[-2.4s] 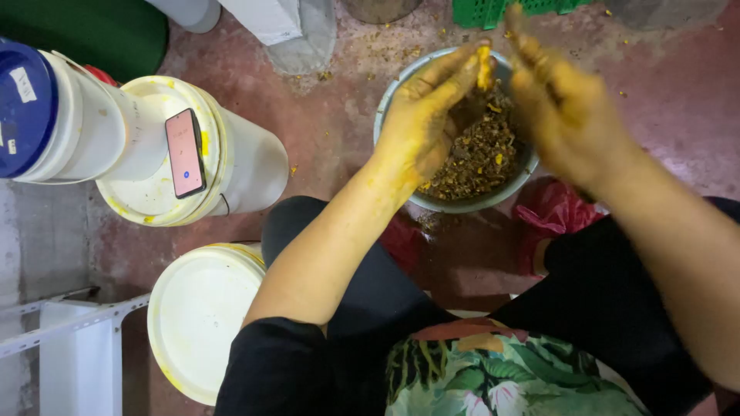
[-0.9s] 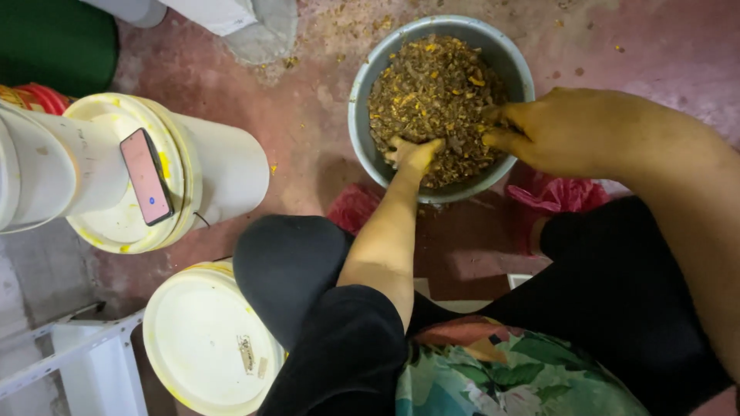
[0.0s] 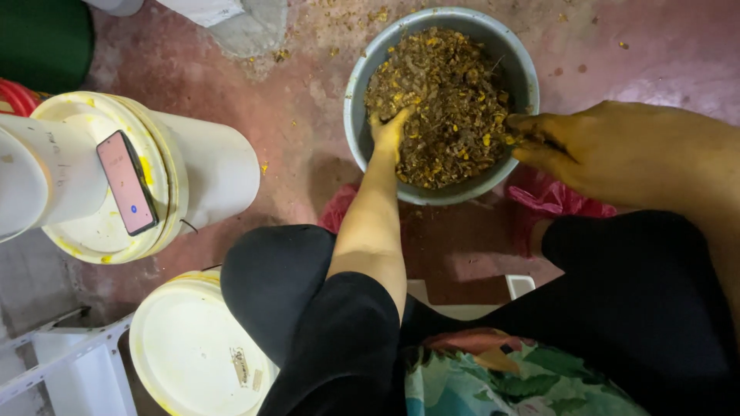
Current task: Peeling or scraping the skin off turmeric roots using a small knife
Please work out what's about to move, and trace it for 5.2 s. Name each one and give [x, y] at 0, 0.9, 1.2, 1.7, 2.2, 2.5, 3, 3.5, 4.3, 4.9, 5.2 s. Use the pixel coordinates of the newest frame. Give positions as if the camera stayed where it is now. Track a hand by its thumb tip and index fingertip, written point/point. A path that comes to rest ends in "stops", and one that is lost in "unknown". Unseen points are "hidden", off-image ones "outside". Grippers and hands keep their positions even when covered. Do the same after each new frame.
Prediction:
small knife: [534, 138] [549, 115] [533, 120] [535, 133] [524, 122] [529, 116] [540, 105] [504, 40] [465, 59] [484, 59] [485, 59]
small turmeric piece: hidden hidden hidden hidden hidden hidden hidden [451, 30] [442, 44] [460, 53] [462, 55]
left hand: [411, 107]/[374, 107] [408, 110]/[371, 99] [419, 148]/[409, 120] [417, 90]/[376, 80] [448, 88]/[446, 66] [403, 128]/[399, 119] [412, 112]/[411, 104] [447, 43]/outside [436, 66]/[459, 24] [445, 70]/[474, 27] [449, 89]/[460, 27]
right hand: [554, 164]/[513, 138] [538, 129]/[537, 97] [530, 136]/[532, 108] [559, 159]/[526, 132] [513, 137]/[516, 111] [515, 128]/[515, 103] [518, 115]/[520, 91] [500, 58]/[513, 68] [451, 102]/[490, 51] [443, 116]/[508, 60] [453, 115]/[501, 59]

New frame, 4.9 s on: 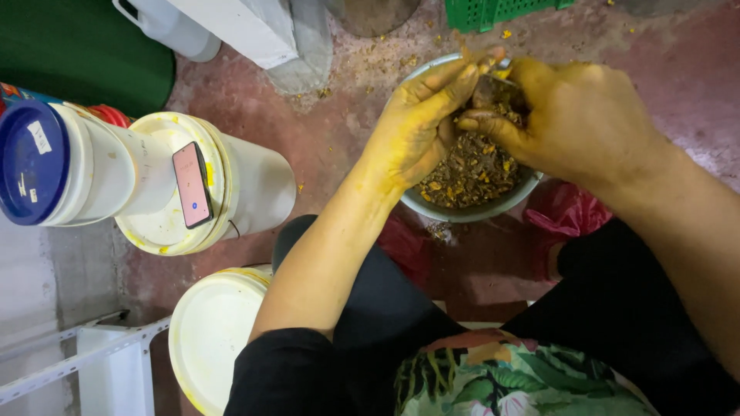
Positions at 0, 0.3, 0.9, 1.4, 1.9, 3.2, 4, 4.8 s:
small knife: [504, 80] [505, 80] [504, 78] [497, 91] [512, 77] [508, 119] [500, 94] [548, 132]
small turmeric piece: [484, 69] [486, 72] [480, 81] [477, 102] [491, 86] [495, 102] [487, 83] [501, 82]
left hand: [473, 80]/[496, 52] [476, 96]/[485, 53] [477, 101]/[491, 57] [477, 110]/[496, 74] [484, 110]/[490, 59] [483, 122]/[493, 93] [481, 96]/[481, 73] [501, 62]/[504, 38]
right hand: [471, 122]/[524, 82] [479, 123]/[519, 81] [479, 126]/[519, 83] [471, 136]/[506, 120] [476, 123]/[501, 112] [472, 160]/[514, 170] [467, 143]/[481, 121] [487, 120]/[519, 136]

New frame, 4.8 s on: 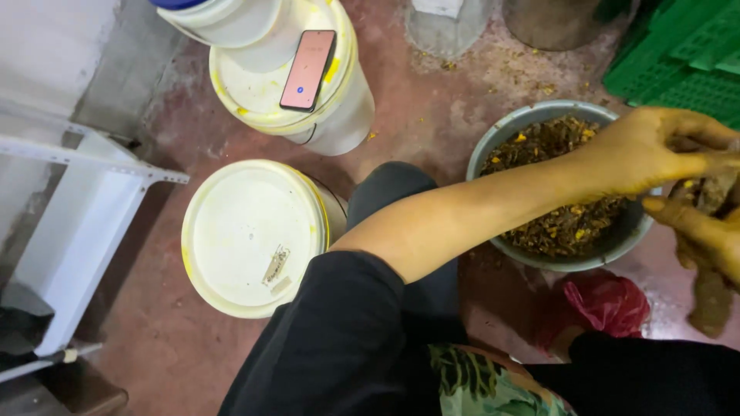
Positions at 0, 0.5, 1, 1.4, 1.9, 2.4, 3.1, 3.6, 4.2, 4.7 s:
small knife: [711, 248] [723, 269] outside outside [729, 269] [684, 240] [670, 234] [681, 225] [683, 225] [682, 219]
small turmeric piece: [719, 180] [723, 184] outside [726, 161] hidden hidden hidden hidden hidden hidden
left hand: [731, 163]/outside [714, 186]/[731, 167] [734, 188]/outside [715, 155]/[723, 151] [704, 185]/[724, 168] [663, 259]/[678, 232] [493, 208]/[487, 181] [543, 179]/[531, 190] [530, 198]/[513, 187] [553, 181]/[565, 183]
right hand: [656, 200]/[676, 233] outside/[721, 191] outside/[729, 209] outside/[729, 222] outside/[729, 237] [708, 209]/[693, 237] [687, 257]/[691, 253] [698, 257]/[697, 246] [701, 255]/[699, 240] [702, 254]/[703, 242]

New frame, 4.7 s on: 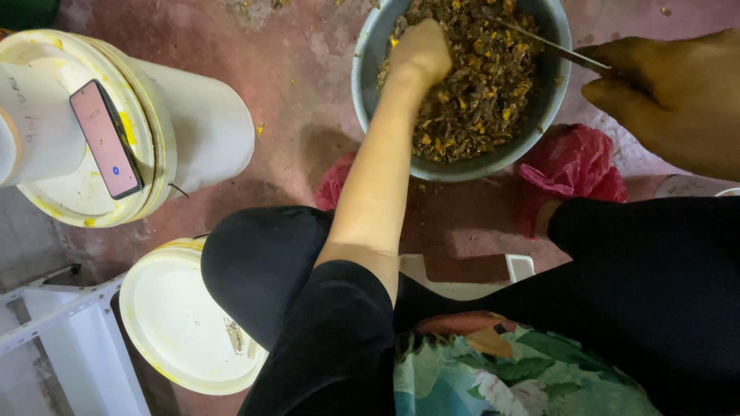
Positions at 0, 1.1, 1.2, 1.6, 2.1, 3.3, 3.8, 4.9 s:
small knife: [557, 49] outside outside [519, 4] [516, 10] [535, 0] [511, 37] outside
brown turmeric root: hidden outside outside [503, 31] [495, 46] [516, 37] [510, 50] [516, 25]
left hand: [433, 66]/[448, 57] outside [513, 7]/outside [501, 55]/outside [491, 57]/[521, 3] [493, 43]/[502, 5] [490, 58]/[515, 16] [489, 31]/[494, 7]
right hand: [595, 82]/[595, 59] [575, 35]/[584, 27] [544, 43]/[582, 21] [508, 63]/[563, 18] [516, 55]/[574, 37] [519, 68]/outside [511, 67]/[563, 32] [593, 13]/outside

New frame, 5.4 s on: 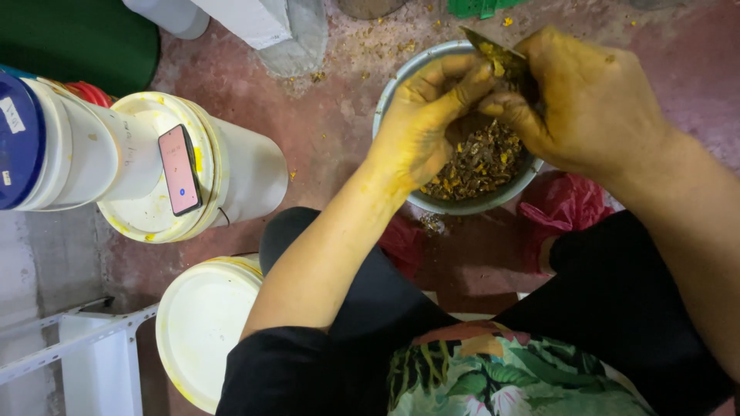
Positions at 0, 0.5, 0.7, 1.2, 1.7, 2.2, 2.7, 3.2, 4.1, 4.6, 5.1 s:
small knife: [502, 58] [514, 61] [493, 78] [508, 67] [503, 83] [530, 50] [515, 56] [505, 66] [500, 76] [507, 83] [513, 81]
brown turmeric root: [494, 72] [497, 78] [481, 90] [489, 79] [483, 75] [481, 78] [494, 72] [489, 78] [479, 95] [485, 88] [491, 82]
left hand: [481, 80]/[484, 65] [481, 80]/[492, 63] [472, 81]/[490, 58] [473, 83]/[488, 61] [471, 83]/[486, 65] [470, 69]/[473, 56] [479, 76]/[491, 49] [479, 84]/[497, 57] [475, 87]/[484, 58] [478, 88]/[491, 59] [478, 84]/[483, 64]
right hand: [498, 99]/[531, 67] [484, 112]/[545, 74] [490, 103]/[527, 83] [488, 109]/[529, 82] [487, 107]/[526, 80] [489, 103]/[537, 64] [483, 113]/[530, 73] [489, 101]/[524, 86] [493, 102]/[524, 78] [499, 108]/[530, 87] [497, 108]/[520, 88]

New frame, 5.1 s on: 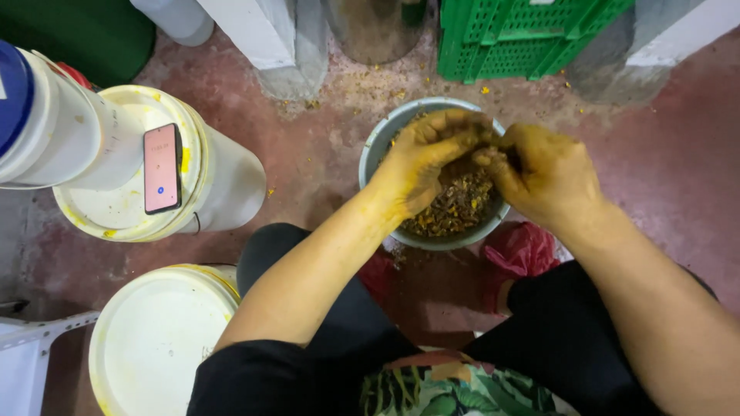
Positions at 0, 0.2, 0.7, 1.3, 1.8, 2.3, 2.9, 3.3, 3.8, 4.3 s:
small knife: [499, 141] [500, 127] [502, 133] [500, 135] [503, 119] [500, 135] [539, 111] [525, 119] [490, 138] [490, 141]
left hand: [475, 138]/[480, 123] [477, 137]/[482, 119] [479, 137]/[485, 126] [480, 136]/[485, 123] [484, 140]/[490, 114] [478, 138]/[482, 117] [486, 136]/[488, 134] [486, 125]/[495, 125] [479, 137]/[488, 132] [484, 133]/[488, 140]
right hand: [484, 161]/[504, 148] [491, 155]/[518, 150] [487, 163]/[518, 147] [492, 161]/[515, 147] [487, 155]/[524, 142] [499, 149]/[530, 160] [500, 142]/[501, 129] [500, 148]/[525, 154] [496, 160]/[522, 144] [493, 162]/[519, 147]

